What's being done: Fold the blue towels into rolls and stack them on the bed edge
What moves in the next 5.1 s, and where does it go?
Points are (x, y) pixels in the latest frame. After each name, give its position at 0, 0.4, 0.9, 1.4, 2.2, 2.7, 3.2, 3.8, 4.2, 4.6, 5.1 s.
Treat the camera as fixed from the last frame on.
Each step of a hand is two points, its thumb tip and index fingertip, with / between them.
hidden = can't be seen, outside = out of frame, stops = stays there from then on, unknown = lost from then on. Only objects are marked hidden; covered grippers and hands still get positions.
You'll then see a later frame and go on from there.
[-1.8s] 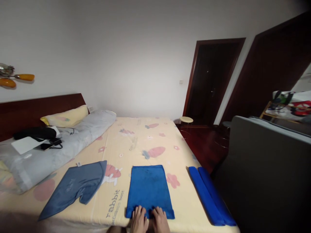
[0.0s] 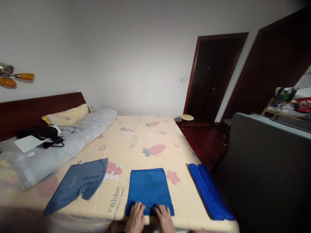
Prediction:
left hand: (139, 215)/(144, 207) (126, 220)/(132, 208) (139, 222)/(143, 208) (124, 217)/(132, 209) (128, 203)/(131, 197) (132, 214)/(135, 201) (144, 216)/(147, 202) (127, 212)/(131, 200) (126, 211)/(132, 205) (125, 206)/(129, 202) (142, 216)/(147, 206)
right hand: (159, 219)/(153, 209) (174, 221)/(167, 209) (162, 223)/(155, 209) (175, 214)/(168, 209) (170, 202)/(165, 197) (165, 215)/(158, 201) (156, 218)/(150, 203) (170, 208)/(164, 200) (170, 208)/(165, 203) (170, 206)/(168, 199) (156, 218)/(149, 204)

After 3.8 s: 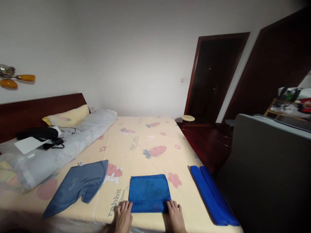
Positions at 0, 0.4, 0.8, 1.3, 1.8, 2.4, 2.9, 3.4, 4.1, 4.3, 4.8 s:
bright blue towel: (149, 194) (149, 194) (150, 200) (150, 200) (150, 199) (150, 200) (149, 199) (149, 205) (149, 202) (148, 202) (148, 199)
left hand: (128, 215)/(132, 203) (127, 215)/(133, 208) (126, 209)/(130, 205) (143, 220)/(148, 209) (130, 219)/(135, 206) (138, 222)/(142, 207) (127, 214)/(133, 203) (126, 207)/(130, 205) (140, 217)/(143, 202) (130, 217)/(134, 202) (127, 208)/(132, 198)
right hand: (172, 211)/(166, 203) (172, 211)/(166, 206) (172, 209)/(169, 202) (158, 222)/(150, 208) (174, 222)/(165, 207) (165, 223)/(157, 207) (172, 212)/(165, 203) (170, 204)/(167, 201) (155, 216)/(150, 203) (168, 211)/(161, 199) (168, 200)/(163, 194)

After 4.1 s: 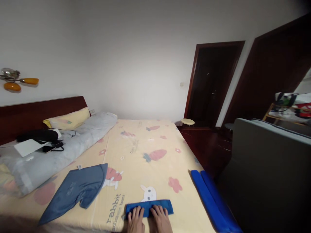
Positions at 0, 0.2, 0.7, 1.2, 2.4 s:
bright blue towel: (149, 208) (148, 208) (148, 205) (150, 210) (211, 196)
left hand: (140, 224)/(143, 208) (129, 224)/(133, 208) (127, 214)/(131, 204) (143, 226)/(144, 213) (146, 232)/(148, 219)
right hand: (156, 223)/(150, 209) (169, 218)/(162, 205) (169, 205)/(164, 199) (156, 211)/(147, 198) (224, 225)/(217, 215)

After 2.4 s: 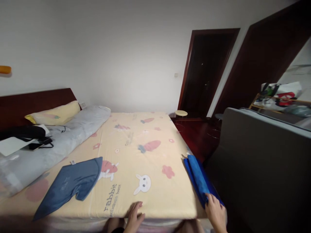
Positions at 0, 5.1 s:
grey-blue towel with lettering: (72, 183) (130, 191)
left hand: (142, 215)/(143, 203) (157, 187)/(156, 186)
right hand: (209, 201)/(204, 193) (176, 193)/(171, 195)

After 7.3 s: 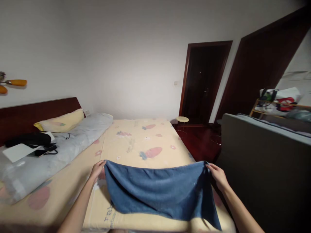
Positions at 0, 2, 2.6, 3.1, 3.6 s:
grey-blue towel with lettering: (159, 191) (151, 191) (153, 194) stops
left hand: (107, 160)/(105, 162) (94, 211)/(96, 211) (98, 215)/(95, 224) (97, 216)/(98, 220) (100, 214)/(99, 208)

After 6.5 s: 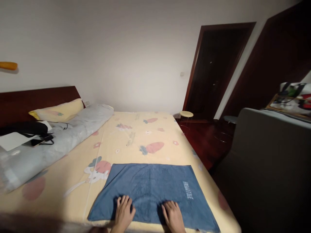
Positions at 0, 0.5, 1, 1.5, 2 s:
left hand: (131, 206)/(134, 199) (120, 190)/(121, 184) (121, 174)/(121, 169) (119, 170)/(117, 164) (130, 171)/(128, 164)
right hand: (162, 207)/(160, 203) (179, 207)/(178, 197) (181, 194)/(182, 185) (176, 182)/(177, 175) (169, 179)/(171, 171)

